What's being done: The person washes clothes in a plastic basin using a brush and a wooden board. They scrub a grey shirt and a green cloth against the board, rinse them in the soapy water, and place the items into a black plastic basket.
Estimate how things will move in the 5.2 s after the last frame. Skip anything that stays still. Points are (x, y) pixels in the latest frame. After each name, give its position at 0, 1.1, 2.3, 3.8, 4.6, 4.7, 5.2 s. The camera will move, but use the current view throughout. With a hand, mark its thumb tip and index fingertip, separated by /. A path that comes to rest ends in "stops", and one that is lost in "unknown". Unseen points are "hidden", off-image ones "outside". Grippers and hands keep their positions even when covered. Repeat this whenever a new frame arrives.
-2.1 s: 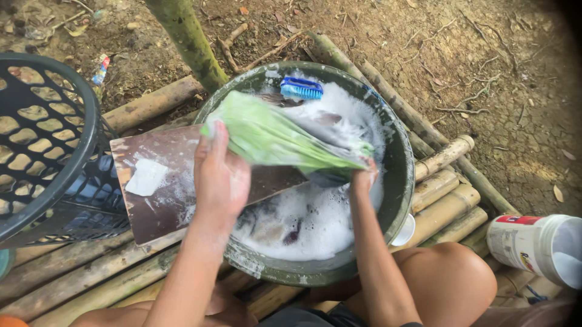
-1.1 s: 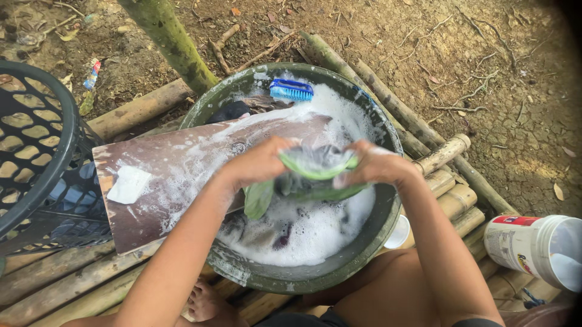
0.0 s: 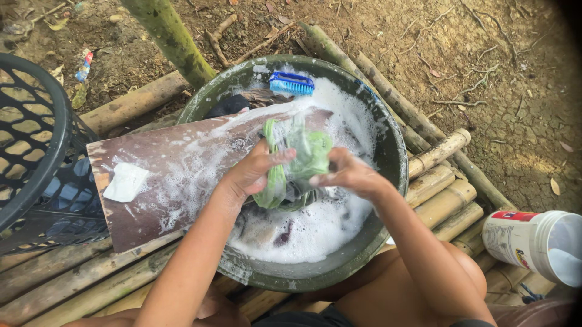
grey and green garment: (293, 165) (304, 192) (309, 184) (299, 164) (264, 177) (275, 190) (381, 176)
left hand: (292, 157)/(302, 135) (316, 176)/(316, 159) (299, 194)/(298, 184) (264, 187)/(268, 178) (303, 175)/(316, 166) (309, 179)/(319, 167) (456, 92)/(469, 88)
right hand: (315, 184)/(314, 170) (322, 180)/(314, 148) (326, 177)/(328, 154) (365, 52)/(354, 52) (327, 180)/(327, 181) (342, 175)/(341, 176) (403, 140)/(387, 120)

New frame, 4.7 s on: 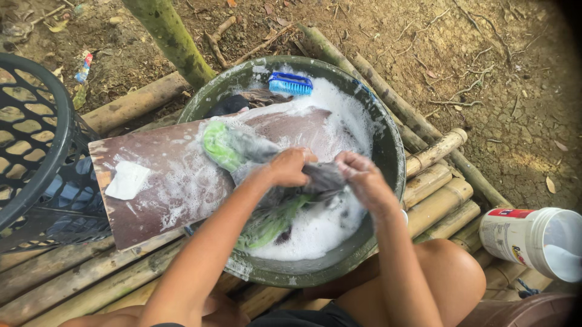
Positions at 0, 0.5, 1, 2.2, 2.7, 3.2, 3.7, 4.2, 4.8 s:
grey and green garment: (273, 186) (376, 167) (350, 185) (286, 159) (277, 173) (262, 180) (277, 173) (268, 182) (265, 186)
blue scrub brush: (290, 84) (290, 84) (290, 84) (309, 220) (302, 234) (292, 130) (245, 204) (279, 131) (261, 155)
left hand: (306, 174)/(316, 163) (445, 81)/(458, 77) (318, 220)/(310, 191) (241, 159)/(236, 148) (220, 188)/(219, 183) (214, 201)/(209, 201) stops
right hand: (338, 170)/(337, 170) (397, 133)/(381, 114) (434, 129)/(426, 133) (307, 227)/(296, 216) (303, 247)/(288, 226) (284, 150)/(285, 131) (269, 173)/(269, 158) (269, 145)/(268, 131) (268, 162)/(272, 144)

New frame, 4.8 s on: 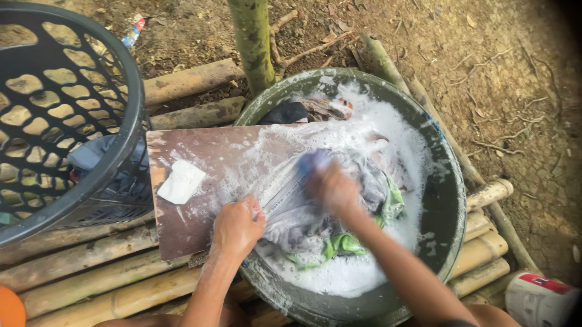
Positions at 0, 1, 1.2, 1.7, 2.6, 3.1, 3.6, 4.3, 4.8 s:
grey and green garment: (323, 207) (335, 207) (346, 214) (387, 232) (331, 204) (331, 207) (339, 197) (336, 197) (333, 200)
blue scrub brush: (314, 166) (387, 168) (353, 181) (560, 287) (356, 139) (323, 179) (296, 218) (308, 193) (314, 191)
left hand: (264, 213)/(257, 208) (281, 208)/(278, 207) (315, 202)/(313, 201) (342, 200)/(347, 197) (279, 208)/(271, 205) (278, 208)/(271, 205) (278, 206)/(272, 204) (276, 211)/(270, 210) (276, 212)/(271, 209)
right hand: (317, 174)/(325, 156) (379, 159)/(392, 138) (362, 173)/(351, 140) (518, 263)/(480, 218) (331, 157)/(342, 141) (319, 198)/(313, 184) (308, 212)/(307, 199) (315, 202)/(306, 176) (319, 195)/(322, 189)

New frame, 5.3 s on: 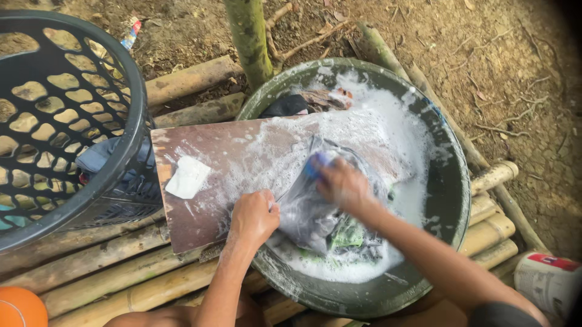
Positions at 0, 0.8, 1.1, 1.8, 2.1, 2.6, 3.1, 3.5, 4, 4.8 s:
grey and green garment: (327, 204) (337, 202) (341, 184) (357, 207) (333, 200) (330, 194) (341, 195) (333, 196) (342, 186) (333, 201)
blue scrub brush: (319, 166) (349, 140) (345, 211) (440, 165) (364, 161) (354, 148) (332, 179) (365, 157) (312, 188) (341, 168)
left hand: (276, 206)/(271, 203) (298, 194)/(290, 193) (329, 155)/(330, 160) (328, 229)/(315, 193) (299, 203)/(281, 183) (297, 207)/(279, 184) (301, 208)/(278, 181) (299, 211)/(277, 184) (300, 210)/(280, 185) (300, 212)/(282, 187)
right hand: (315, 189)/(308, 165) (342, 142)/(351, 122) (349, 200)/(348, 201) (421, 169)/(460, 150) (354, 174)/(374, 133) (352, 162)/(356, 148) (328, 201)/(327, 179) (343, 174)/(347, 157) (322, 190)/(321, 163) (330, 189)/(328, 165)

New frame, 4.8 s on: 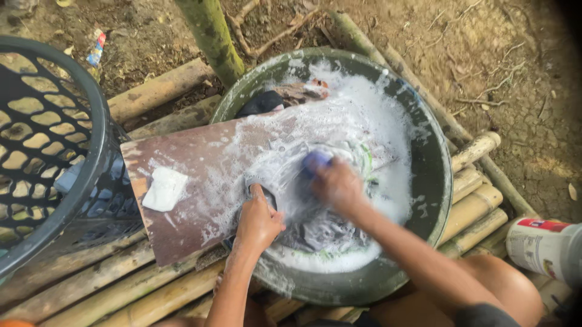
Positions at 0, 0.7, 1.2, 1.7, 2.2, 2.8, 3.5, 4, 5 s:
grey and green garment: (311, 200) (319, 182) (310, 195) (317, 193) (313, 194) (316, 203) (304, 192) (304, 190) (298, 178)
blue scrub brush: (316, 165) (288, 203) (332, 150) (382, 145) (362, 156) (404, 193) (364, 113) (341, 133) (257, 178)
left hand: (279, 214)/(259, 192) (279, 213)/(259, 189) (277, 216)/(253, 189) (277, 214)/(261, 191) (287, 200)/(299, 194) (241, 200)/(270, 194) (288, 227)/(274, 215) (265, 223)/(250, 233) (259, 226)/(245, 237)
right hand: (308, 188)/(303, 165) (302, 197)/(295, 175) (321, 169)/(328, 154) (372, 135)/(385, 122) (357, 153)/(356, 153) (425, 194)/(392, 167) (351, 117)/(360, 102) (325, 152)/(327, 138) (277, 170)/(277, 158)

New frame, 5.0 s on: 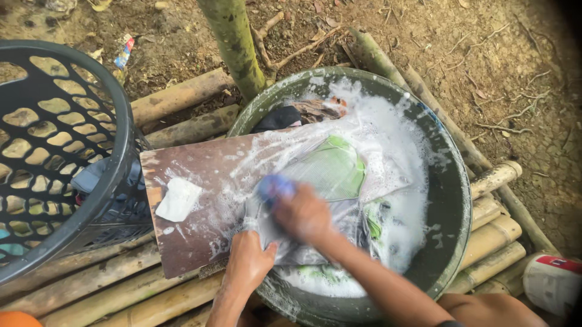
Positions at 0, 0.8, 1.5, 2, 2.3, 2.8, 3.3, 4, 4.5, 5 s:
grey and green garment: (318, 195) (324, 197) (329, 227) (342, 210) (358, 107) (311, 124) (304, 147) (309, 149) (307, 152) (305, 152)
blue scrub brush: (276, 192) (282, 199) (386, 201) (436, 195) (491, 45) (388, 110) (404, 188) (308, 208) (330, 192) (383, 162)
left hand: (276, 242)/(261, 252) (276, 247)/(260, 256) (284, 227)/(274, 243) (281, 186)/(288, 187) (264, 16)/(300, 44) (267, 131)/(277, 130) (288, 204)/(282, 200) (291, 218)/(281, 219) (286, 224)/(276, 223) (284, 226)/(274, 226)
right hand: (296, 185)/(297, 173) (300, 196)/(307, 176) (374, 201)/(369, 201) (420, 194)/(426, 181) (463, 49)/(473, 32) (380, 118)/(389, 88) (397, 204)/(383, 178) (333, 201)/(329, 187) (339, 201)/(342, 186) (367, 172)/(376, 158)

